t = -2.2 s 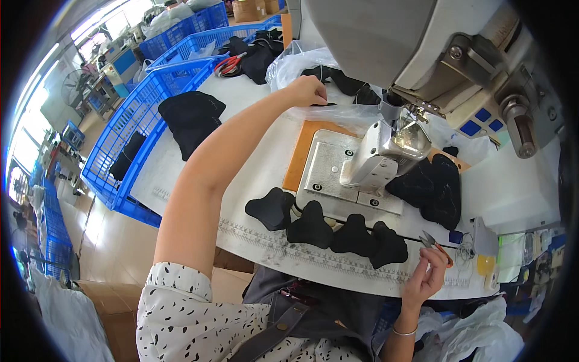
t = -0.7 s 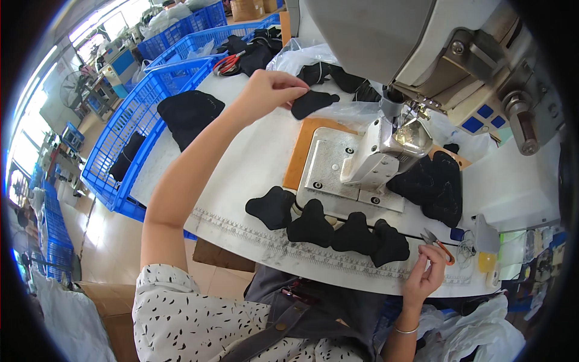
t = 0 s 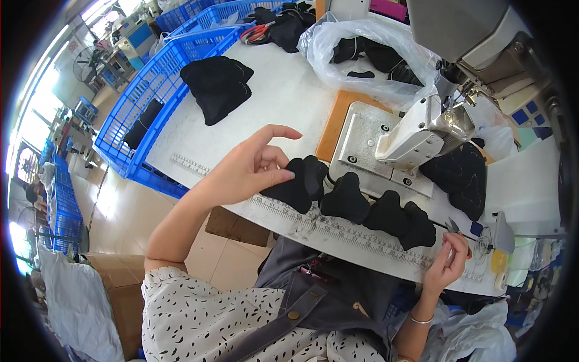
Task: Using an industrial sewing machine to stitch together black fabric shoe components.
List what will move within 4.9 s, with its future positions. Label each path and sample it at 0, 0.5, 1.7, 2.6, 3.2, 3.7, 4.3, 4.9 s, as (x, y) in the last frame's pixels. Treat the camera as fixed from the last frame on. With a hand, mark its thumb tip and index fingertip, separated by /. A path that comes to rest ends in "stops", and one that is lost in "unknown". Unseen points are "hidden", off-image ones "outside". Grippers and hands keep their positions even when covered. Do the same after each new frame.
small black lobed patch: (290, 187) (308, 175) stops
small black lobed patch: (345, 200) (345, 200) (345, 200) (345, 200) (356, 230) (396, 242) (390, 253) (394, 261)
black mesh shoe tongue: (445, 169) (445, 169) (445, 169) (459, 159) (440, 202) (404, 209) (378, 214) (381, 219)
left hand: (285, 176)/(294, 162) (291, 163)/(295, 130) (393, 321)/(414, 300) (343, 177)/(351, 162) (350, 220)/(348, 206) (391, 235)/(391, 223) (374, 223)/(389, 195) (399, 249)/(404, 233)
right hand: (448, 243)/(448, 236) (448, 244)/(449, 237) (364, 338)/(357, 329) (480, 153)/(484, 150) (444, 241)/(463, 226) (414, 254)/(423, 244) (408, 263)/(417, 264) (403, 275)/(411, 278)

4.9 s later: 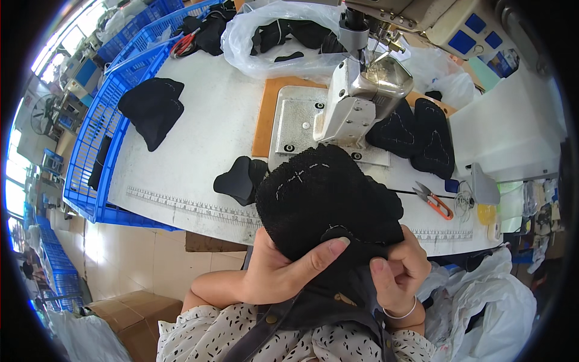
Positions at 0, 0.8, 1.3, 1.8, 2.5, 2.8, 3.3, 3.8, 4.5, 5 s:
small black lobed patch: (348, 252) (349, 254) (348, 256) (344, 258) (334, 247) (321, 201) (355, 96) (350, 95) (352, 95) (357, 98)
black mesh shoe tongue: (324, 208) (325, 211) (326, 212) (324, 212) (321, 201) (316, 156) (354, 97) (350, 96) (350, 98) (354, 93)
left hand: (343, 241)/(346, 222) (333, 242)/(342, 220) (331, 239)/(341, 214) (321, 238)/(324, 202) (326, 220)/(338, 205) (317, 160)/(321, 147) (357, 57)/(362, 67) (345, 59)/(357, 64) (341, 63)/(351, 66) (350, 87)/(346, 86)
right hand: (367, 262)/(378, 262) (367, 263)/(378, 262) (366, 262)/(378, 261) (368, 261)/(379, 255) (365, 243)/(375, 246) (358, 204)/(362, 208) (390, 116)/(395, 128) (383, 116)/(393, 127) (386, 110)/(380, 127) (390, 108)/(385, 124)

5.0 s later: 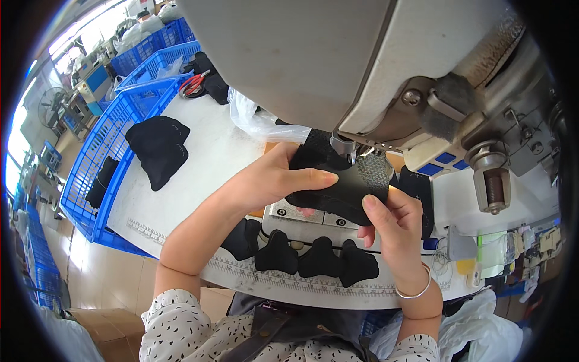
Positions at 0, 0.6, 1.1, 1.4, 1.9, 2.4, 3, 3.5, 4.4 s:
small black lobed patch: (340, 186) (342, 188) (339, 183) (343, 182) (339, 175) (339, 169) (334, 159) (334, 157) (321, 154)
black mesh shoe tongue: (337, 184) (341, 183) (338, 180) (339, 180) (335, 177) (336, 174) (331, 167) (332, 163) (316, 162)
left hand: (336, 177)/(334, 169) (336, 179)/(335, 169) (333, 171)/(334, 165) (333, 165)/(336, 156) (329, 155)/(329, 151) (327, 144)/(325, 141) (312, 139)/(309, 137) (314, 137)/(310, 135) (314, 153)/(317, 154)
right hand: (367, 197)/(362, 207) (396, 191)/(397, 181) (372, 202)/(366, 184) (373, 201)/(368, 182) (370, 204)/(364, 185) (365, 202)/(362, 179) (357, 205)/(356, 177) (366, 193)/(368, 169) (370, 199)/(368, 175)

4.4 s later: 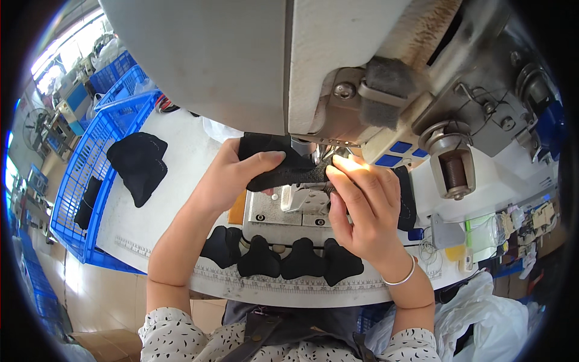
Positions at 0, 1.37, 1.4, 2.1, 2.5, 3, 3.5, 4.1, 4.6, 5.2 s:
small black lobed patch: (288, 157) (297, 181) (297, 181) (299, 182) (301, 178) (300, 163) (287, 146) (282, 146) (299, 158) (279, 164)
black mesh shoe tongue: (284, 166) (273, 181) (272, 181) (275, 183) (276, 176) (274, 160) (268, 150) (262, 154) (277, 166) (278, 193)
left hand: (281, 157)/(285, 157) (309, 198)/(309, 189) (309, 198)/(309, 190) (309, 205)/(309, 204) (309, 197)/(309, 200) (303, 168)/(302, 188) (296, 157)/(307, 169) (298, 162)/(307, 175) (284, 137)/(288, 128) (277, 177)/(286, 160)
right hand: (342, 197)/(336, 173) (348, 200)/(337, 179) (348, 200)/(337, 179) (347, 208)/(333, 196) (346, 205)/(336, 191) (338, 198)/(335, 183) (340, 193)/(336, 174) (343, 194)/(337, 172) (349, 189)/(343, 172) (343, 195)/(335, 173)

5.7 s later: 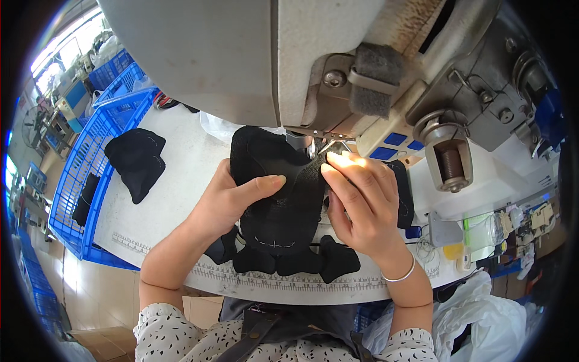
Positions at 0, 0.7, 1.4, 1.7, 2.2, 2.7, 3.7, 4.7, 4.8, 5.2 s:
small black lobed patch: (277, 163) (280, 177) (286, 175) (285, 167) (282, 157) (283, 151) (275, 141) (287, 149) (283, 152) (280, 150)
black mesh shoe tongue: (278, 188) (301, 196) (303, 190) (302, 183) (295, 182) (296, 177) (299, 172) (302, 171) (298, 171) (295, 170)
left hand: (280, 176)/(288, 167) (303, 195)/(304, 186) (313, 188)/(313, 181) (312, 178)/(306, 180) (298, 158)/(302, 154) (299, 153)/(307, 148) (292, 147)/(301, 150) (272, 146)/(281, 155) (269, 161)/(279, 161) (273, 162)/(282, 161)

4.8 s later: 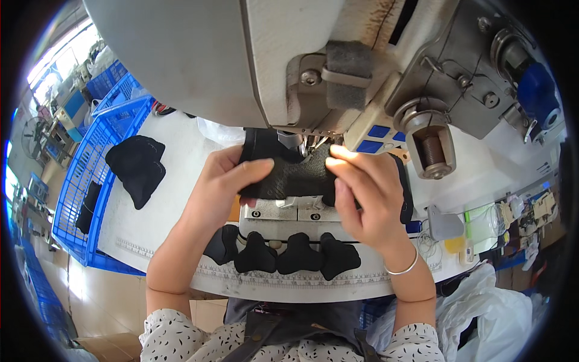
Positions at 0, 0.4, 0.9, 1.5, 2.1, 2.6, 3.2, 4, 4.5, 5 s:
small black lobed patch: (279, 151) (276, 150) (279, 155) (280, 156) (277, 168) (284, 173) (290, 171) (285, 163) (286, 149) (146, 175)
black mesh shoe tongue: (294, 169) (292, 169) (291, 171) (289, 173) (287, 175) (293, 176) (297, 174) (294, 170) (283, 150) (144, 175)
left hand: (266, 160)/(276, 160) (269, 161)/(279, 161) (278, 173)/(286, 168) (278, 167)/(285, 160) (283, 177)/(287, 167) (295, 184)/(293, 192) (300, 180)/(295, 196) (291, 164)/(287, 179) (271, 132)/(271, 141) (136, 181)/(126, 180)
right hand: (345, 182)/(336, 165) (340, 187)/(333, 168) (344, 182)/(336, 162) (342, 183)/(334, 164) (343, 185)/(336, 165) (342, 185)/(334, 164) (340, 179)/(332, 163) (339, 182)/(332, 159) (343, 173)/(334, 151) (369, 170)/(357, 149)

